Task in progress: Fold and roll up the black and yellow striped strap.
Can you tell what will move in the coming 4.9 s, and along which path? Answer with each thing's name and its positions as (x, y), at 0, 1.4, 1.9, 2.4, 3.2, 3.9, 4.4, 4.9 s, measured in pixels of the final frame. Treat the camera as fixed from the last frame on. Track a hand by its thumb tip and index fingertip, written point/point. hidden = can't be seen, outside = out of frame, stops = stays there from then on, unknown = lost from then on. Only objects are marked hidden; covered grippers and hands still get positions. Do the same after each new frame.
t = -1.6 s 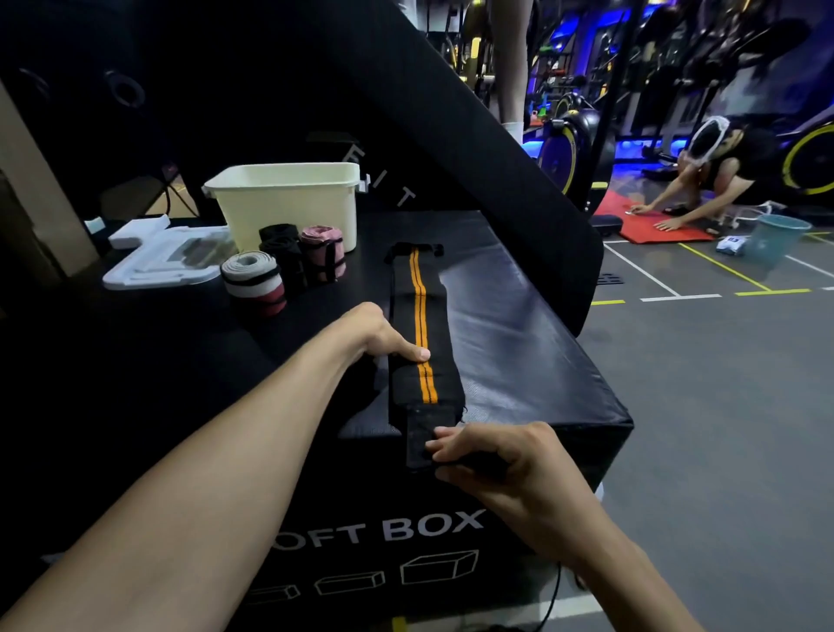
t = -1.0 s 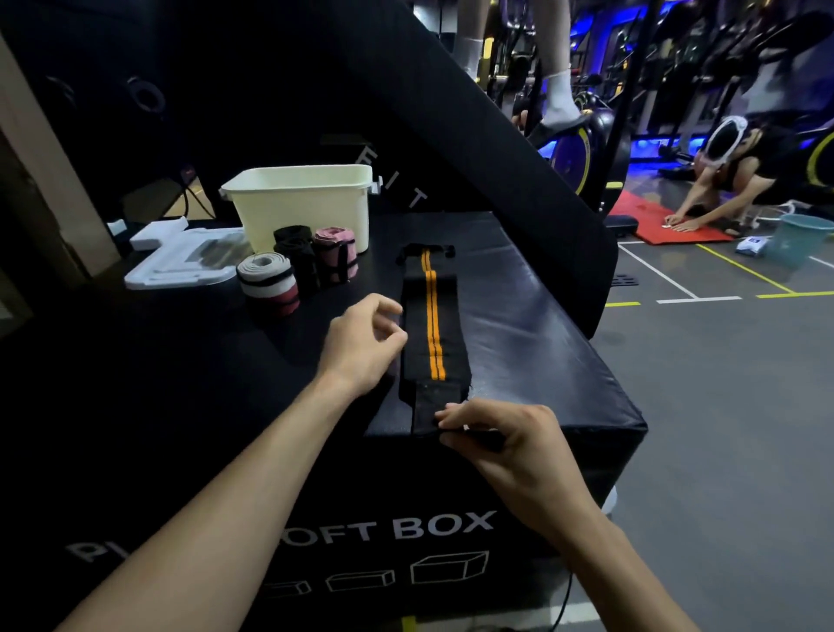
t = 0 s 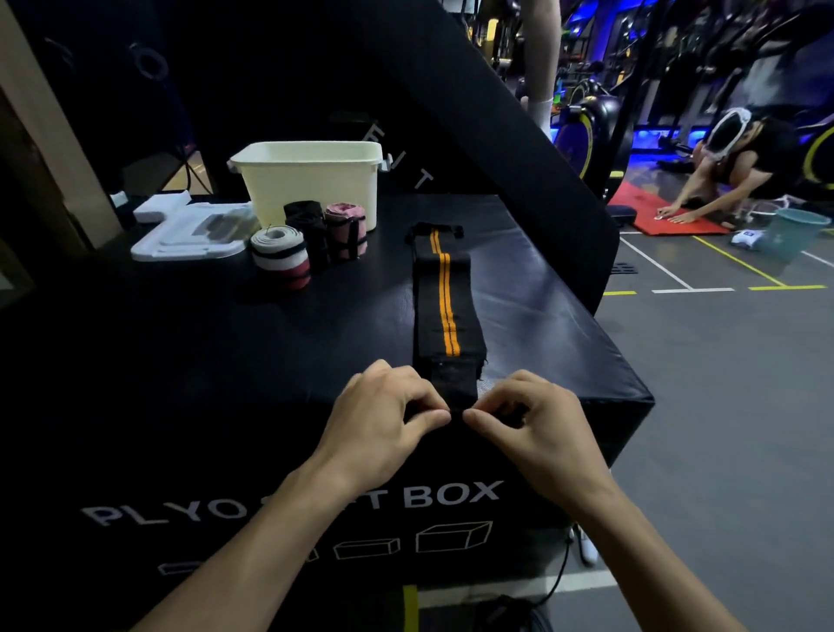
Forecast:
left hand: (451, 408)/(448, 409) (444, 410)/(428, 413) (454, 394)/(440, 397) (453, 384)/(435, 394) (449, 386)/(440, 387) (451, 369)/(441, 377) (450, 387)/(444, 379) (442, 352)/(441, 365)
right hand: (466, 413)/(476, 417) (462, 404)/(481, 418) (460, 401)/(472, 404) (458, 387)/(485, 403) (457, 394)/(473, 387) (456, 371)/(485, 400) (456, 370)/(473, 375) (450, 375)/(462, 373)

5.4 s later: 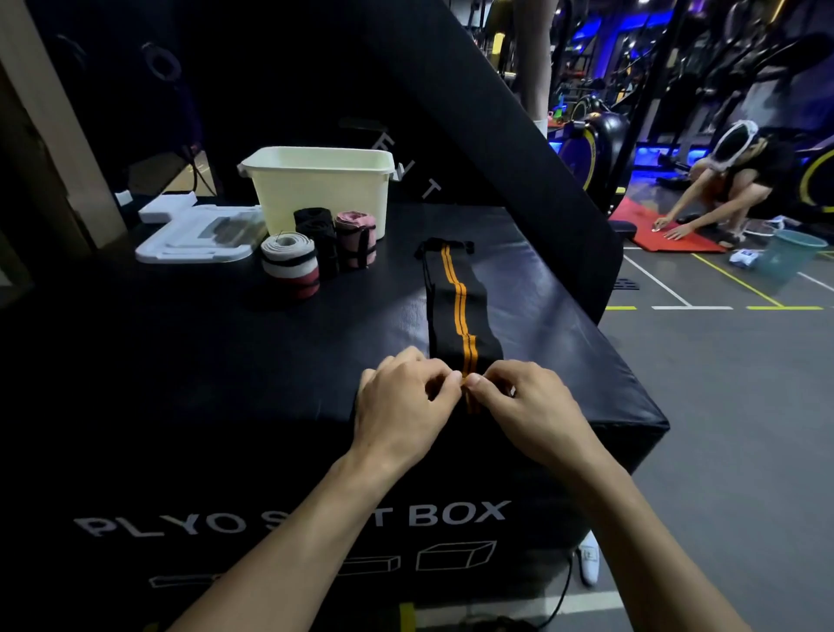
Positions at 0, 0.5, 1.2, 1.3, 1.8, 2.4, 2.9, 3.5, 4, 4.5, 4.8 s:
black strap with yellow-orange stripes: (461, 319) (462, 317) (460, 320) (462, 325) (465, 347) (460, 337) stops
left hand: (457, 366)/(456, 382) (459, 368)/(456, 378) (482, 371)/(495, 364) (473, 367)/(491, 368) (477, 334)/(479, 311) (472, 295)/(465, 278) (473, 288)/(473, 287) (472, 285)/(472, 282) (469, 297)/(474, 285) (468, 302)/(464, 288) (467, 306)/(463, 287)
right hand: (469, 372)/(484, 403) (465, 378)/(472, 378) (472, 415)/(467, 390) (472, 417)/(467, 392) (476, 404)/(471, 394) (481, 390)/(474, 387) (480, 387)/(472, 390) (479, 388)/(476, 399) (481, 380)/(488, 411) (477, 373)/(496, 409) (475, 378)/(496, 408)

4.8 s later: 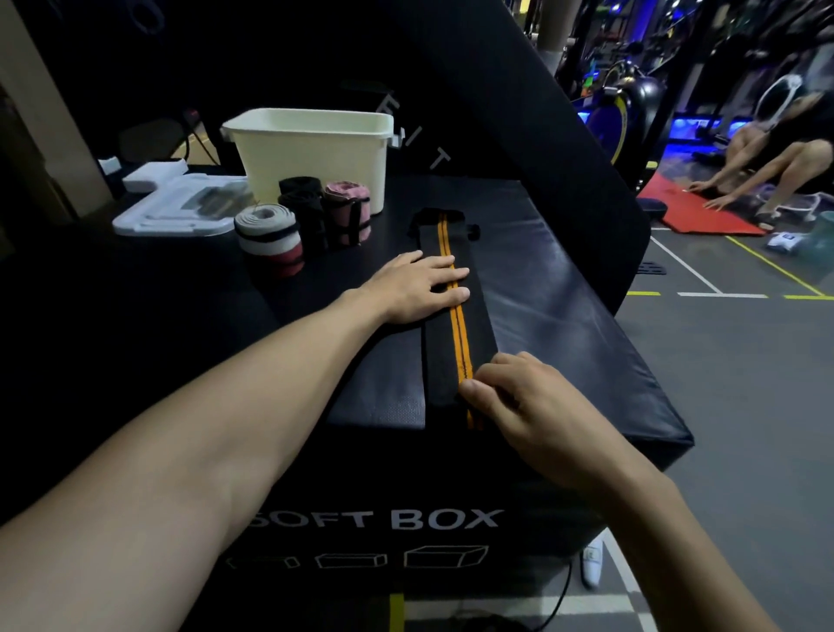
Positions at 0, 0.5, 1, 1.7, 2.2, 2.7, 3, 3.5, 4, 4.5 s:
right hand: (461, 380)/(485, 417) (462, 370)/(465, 371) (450, 411)/(456, 380) (447, 354)/(457, 368) (444, 357)/(463, 360) (448, 385)/(450, 349) (432, 374)/(448, 359) (448, 344)/(442, 357) (448, 345)/(452, 342) (437, 392)/(446, 335)

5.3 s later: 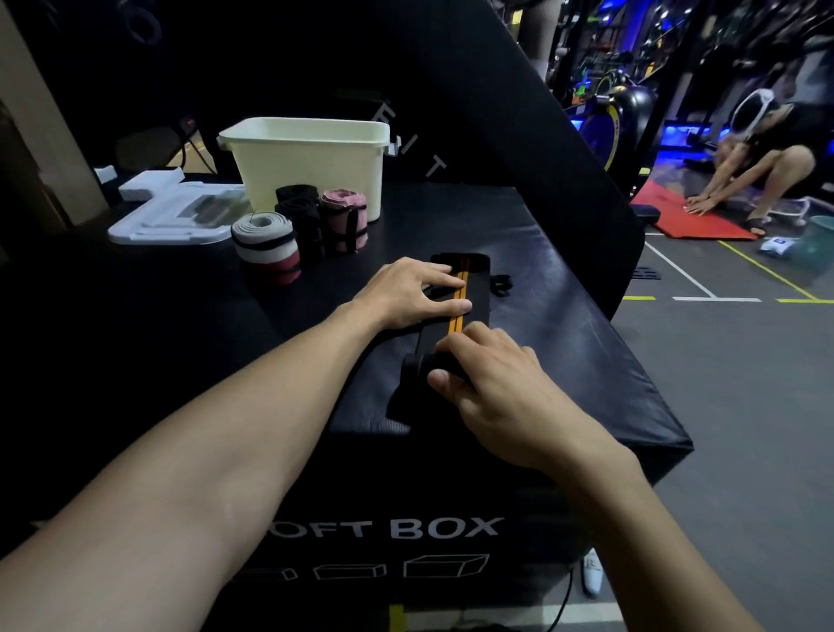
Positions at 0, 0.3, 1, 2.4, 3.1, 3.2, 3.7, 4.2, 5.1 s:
black strap with yellow-orange stripes: (451, 336) (447, 333) (442, 339) (447, 369) (439, 373) (440, 362) (440, 367) (440, 350) (445, 346)
left hand: (472, 305)/(466, 285) (472, 311)/(466, 287) (471, 306)/(465, 285) (444, 347)/(451, 334) (433, 333)/(446, 325) (435, 334)/(438, 323) (447, 353)/(443, 334) (442, 346)/(444, 339) (418, 337)/(431, 333)
right hand: (428, 367)/(432, 356) (441, 344)/(455, 375) (418, 373)/(440, 335) (430, 386)/(457, 415) (426, 355)/(447, 361) (417, 380)/(441, 359) (421, 402)/(447, 357) (437, 347)/(451, 332) (449, 307)/(460, 310)

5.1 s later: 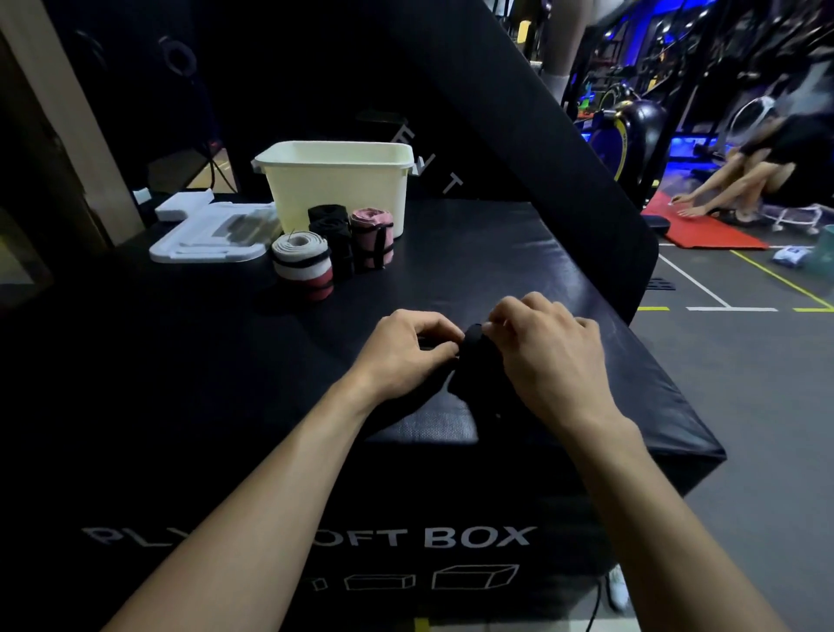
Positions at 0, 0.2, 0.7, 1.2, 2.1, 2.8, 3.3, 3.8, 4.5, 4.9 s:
black strap with yellow-orange stripes: (480, 358) (488, 349) (500, 338) (487, 384) (491, 364) (466, 353) (480, 375) (494, 364) (488, 377) (490, 378)
left hand: (451, 349)/(465, 346) (449, 351)/(472, 346) (480, 328)/(484, 300) (495, 379)/(461, 335) (470, 334)/(466, 329) (450, 333)/(433, 333) (453, 356)/(452, 338) (449, 337)/(434, 329) (420, 307)/(423, 341) (404, 316)/(428, 338)
right hand: (484, 321)/(493, 323) (477, 379)/(500, 333) (496, 334)/(500, 332) (491, 402)/(483, 362) (515, 361)/(461, 354) (488, 357)/(473, 315) (479, 371)/(430, 361) (477, 377)/(469, 350) (489, 385)/(475, 379) (498, 390)/(491, 391)

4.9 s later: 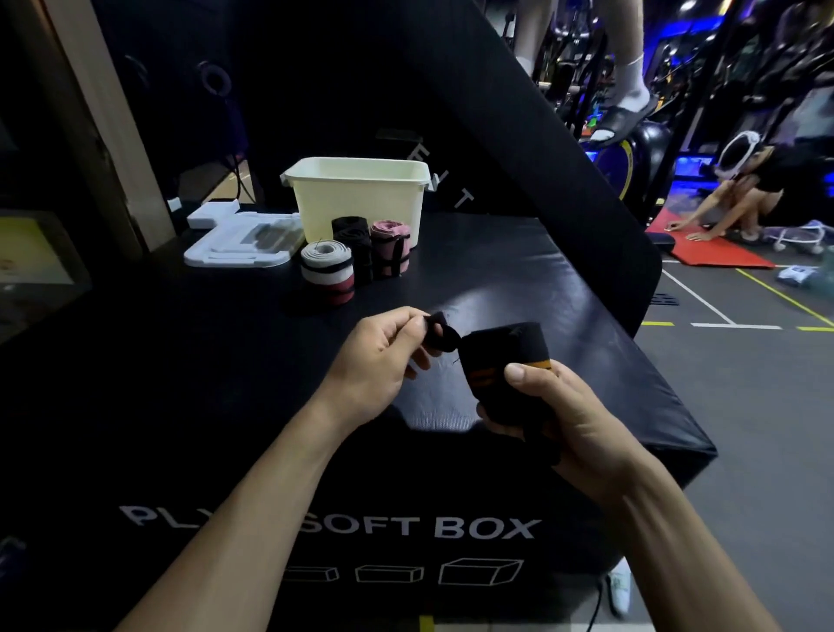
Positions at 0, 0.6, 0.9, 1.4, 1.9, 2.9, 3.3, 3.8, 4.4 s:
black strap with yellow-orange stripes: (503, 370) (500, 373) (502, 373) (503, 376) (497, 362) (460, 373) (446, 362) (485, 358) (481, 368)
left hand: (426, 315)/(447, 336) (432, 308)/(436, 338) (435, 326)/(445, 317) (439, 323)/(439, 346) (424, 313)/(431, 331) (435, 328)/(437, 327) (402, 317)/(407, 319) (442, 326)/(449, 333) (447, 337)/(458, 340)
right hand: (510, 378)/(503, 381) (502, 383)/(489, 380) (518, 376)/(480, 380) (530, 373)/(468, 374) (515, 362)/(473, 356) (484, 369)/(469, 352) (454, 366)/(447, 342) (488, 359)/(483, 327) (503, 357)/(480, 338)

